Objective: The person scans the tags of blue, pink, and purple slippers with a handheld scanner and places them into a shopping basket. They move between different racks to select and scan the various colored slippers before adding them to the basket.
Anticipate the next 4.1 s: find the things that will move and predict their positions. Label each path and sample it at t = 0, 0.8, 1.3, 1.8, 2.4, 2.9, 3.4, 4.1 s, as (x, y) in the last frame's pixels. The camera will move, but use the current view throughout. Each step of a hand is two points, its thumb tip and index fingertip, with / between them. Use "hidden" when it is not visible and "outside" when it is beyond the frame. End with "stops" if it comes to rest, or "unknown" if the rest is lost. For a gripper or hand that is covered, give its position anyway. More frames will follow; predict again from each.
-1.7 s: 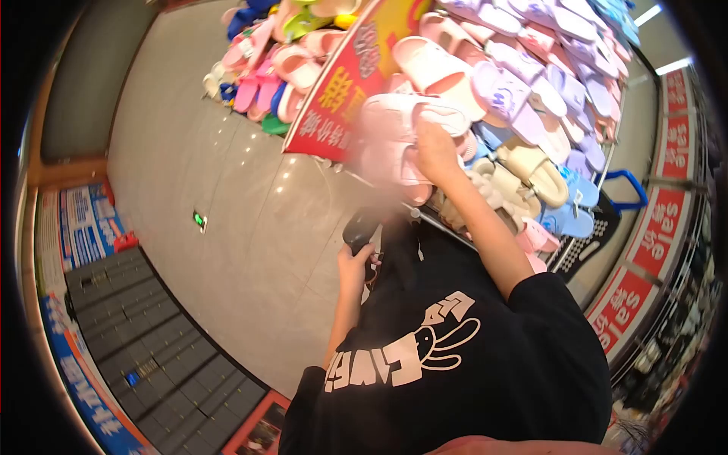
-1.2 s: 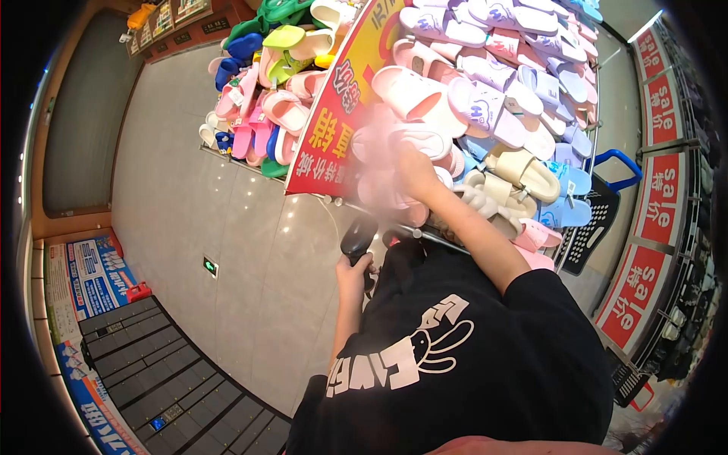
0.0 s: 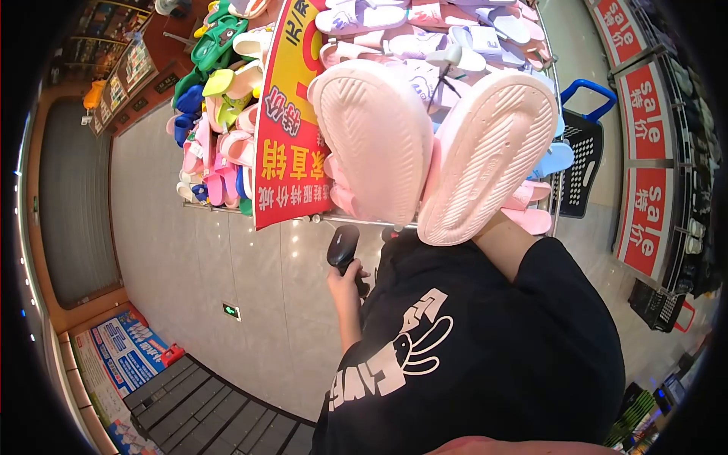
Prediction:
black handheld barcode scanner: (342, 248) (343, 246) (344, 247) (343, 252) (346, 251) (341, 258) (328, 261) (312, 273)
pair of pale pink cartoon slippers: (430, 148) (422, 137) (368, 160) (360, 146) (364, 156) (363, 157) (363, 156) (367, 168)
left hand: (356, 261)/(352, 257) (356, 258)/(353, 254) (356, 260)/(353, 257) (357, 262)/(355, 263) (359, 260)/(355, 258) (354, 266)/(351, 262) (338, 270)/(337, 265) (319, 286)/(319, 280)
right hand: (484, 219)/(481, 199) (417, 184)/(414, 167) (376, 158)/(373, 143) (362, 149)/(362, 145) (375, 182)/(374, 175) (375, 220)/(371, 209) (347, 218)/(357, 212) (360, 216)/(350, 219)

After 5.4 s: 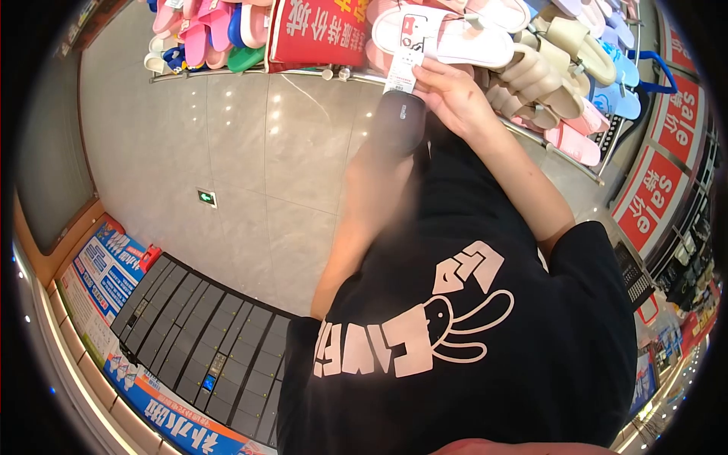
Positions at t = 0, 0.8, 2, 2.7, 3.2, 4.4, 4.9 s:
black handheld barcode scanner: (397, 127) (406, 135) (443, 161) (464, 242) (504, 235) (610, 168) (605, 171)
pair of pale pink cartoon slippers: (449, 25) (449, 25) (445, 11) (496, 109) (581, 203) (565, 118) (567, 102)
left hand: (413, 155)/(397, 136) (400, 169)/(390, 153) (441, 190)/(425, 175) (455, 264)/(444, 252) (496, 252)/(489, 237) (618, 182)/(605, 169) (617, 185)/(596, 164)
right hand: (420, 66)/(401, 56) (452, 83)/(450, 77) (458, 20)/(463, 7) (535, 165)/(535, 151) (590, 232)/(594, 226) (586, 117)/(585, 113) (586, 100)/(586, 103)

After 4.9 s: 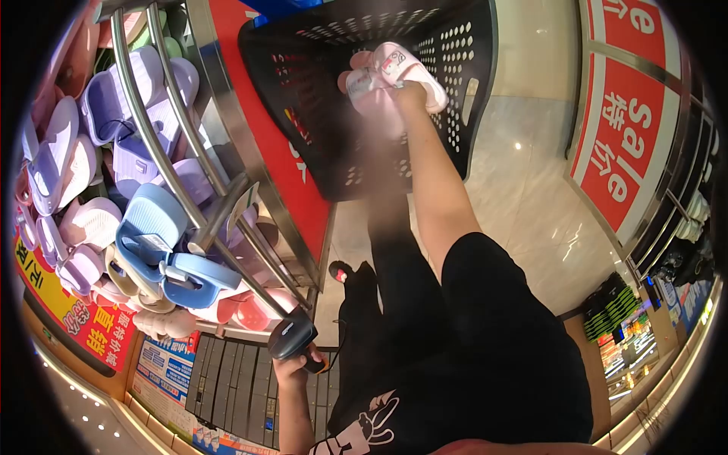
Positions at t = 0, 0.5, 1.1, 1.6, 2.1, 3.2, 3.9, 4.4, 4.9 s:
black handheld barcode scanner: (293, 336) (297, 334) (292, 360) (270, 379) (231, 388) (144, 348) (134, 336) (137, 343) (148, 346)
left hand: (305, 361)/(290, 319) (307, 356)/(308, 340) (301, 369)/(296, 357) (278, 384)/(278, 379) (241, 396)/(241, 388) (154, 361)/(153, 352) (142, 348)/(142, 340) (147, 355)/(146, 347) (159, 358)/(158, 350)
right hand: (385, 86)/(398, 84) (409, 184)/(410, 182) (295, 287)/(310, 271) (280, 303)/(282, 296) (262, 323)/(266, 309) (252, 308)/(268, 298) (63, 268)/(50, 255) (62, 264)/(56, 251) unknown

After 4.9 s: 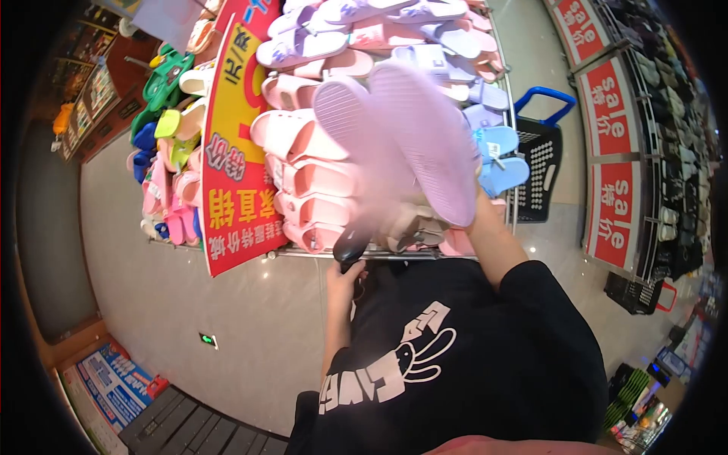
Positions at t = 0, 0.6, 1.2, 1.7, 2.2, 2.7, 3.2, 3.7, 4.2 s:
black handheld barcode scanner: (354, 242) (365, 245) (376, 247) (377, 248) (373, 250) (367, 251) (381, 247) (398, 244) (402, 242)

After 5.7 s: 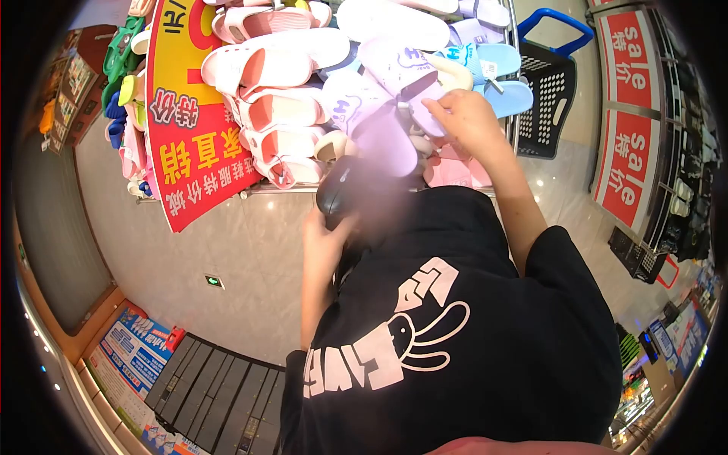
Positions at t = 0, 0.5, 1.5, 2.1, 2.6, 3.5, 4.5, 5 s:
black handheld barcode scanner: (342, 191) (340, 229) (421, 294) (533, 227) (525, 184) (517, 176) (515, 186) (606, 183)
pair of purple printed slippers: (387, 105) (389, 115) (522, 256) (582, 212) (562, 160) (545, 105) stops
left hand: (355, 215)/(347, 204) (356, 251)/(346, 238) (428, 310)/(422, 302) (537, 244)/(532, 233) (533, 197)/(526, 186) (526, 186)/(520, 181) (528, 187)/(521, 185) (610, 191)/(601, 187)
right hand: (423, 106)/(437, 114) (388, 113)/(401, 109) (529, 245)/(519, 241) (579, 208)/(576, 209) (553, 159)/(553, 163) (540, 191)/(543, 196) (584, 132)/(580, 131) (615, 109)/(615, 112)

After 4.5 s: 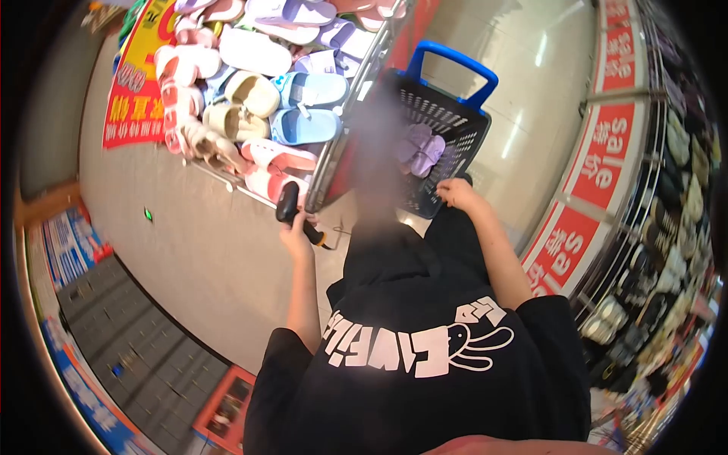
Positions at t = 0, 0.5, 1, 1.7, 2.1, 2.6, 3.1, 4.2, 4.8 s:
black handheld barcode scanner: (290, 206) (440, 254) (442, 262) (486, 177) (487, 193) (491, 193) (504, 175) (493, 211) (432, 267)
black shopping basket with blue handle: (428, 143) (428, 143) (428, 143) (428, 143) (412, 167) (418, 183) (422, 185) (417, 225) (369, 254)
left hand: (303, 212)/(303, 210) (442, 265)/(431, 256) (449, 271)/(446, 269) (499, 179)/(494, 178) (498, 184)/(492, 184) (502, 185)/(496, 182) (521, 170)/(505, 167) (509, 212)/(495, 210) (454, 272)/(430, 273)
right hand: (439, 189)/(440, 188) (532, 188)/(533, 192) (522, 146)/(517, 141) (449, 62)/(437, 63) (460, 102)/(457, 105) (496, 129)/(494, 130) (488, 115)/(485, 125) (458, 165)/(458, 169) (420, 224)/(416, 227)

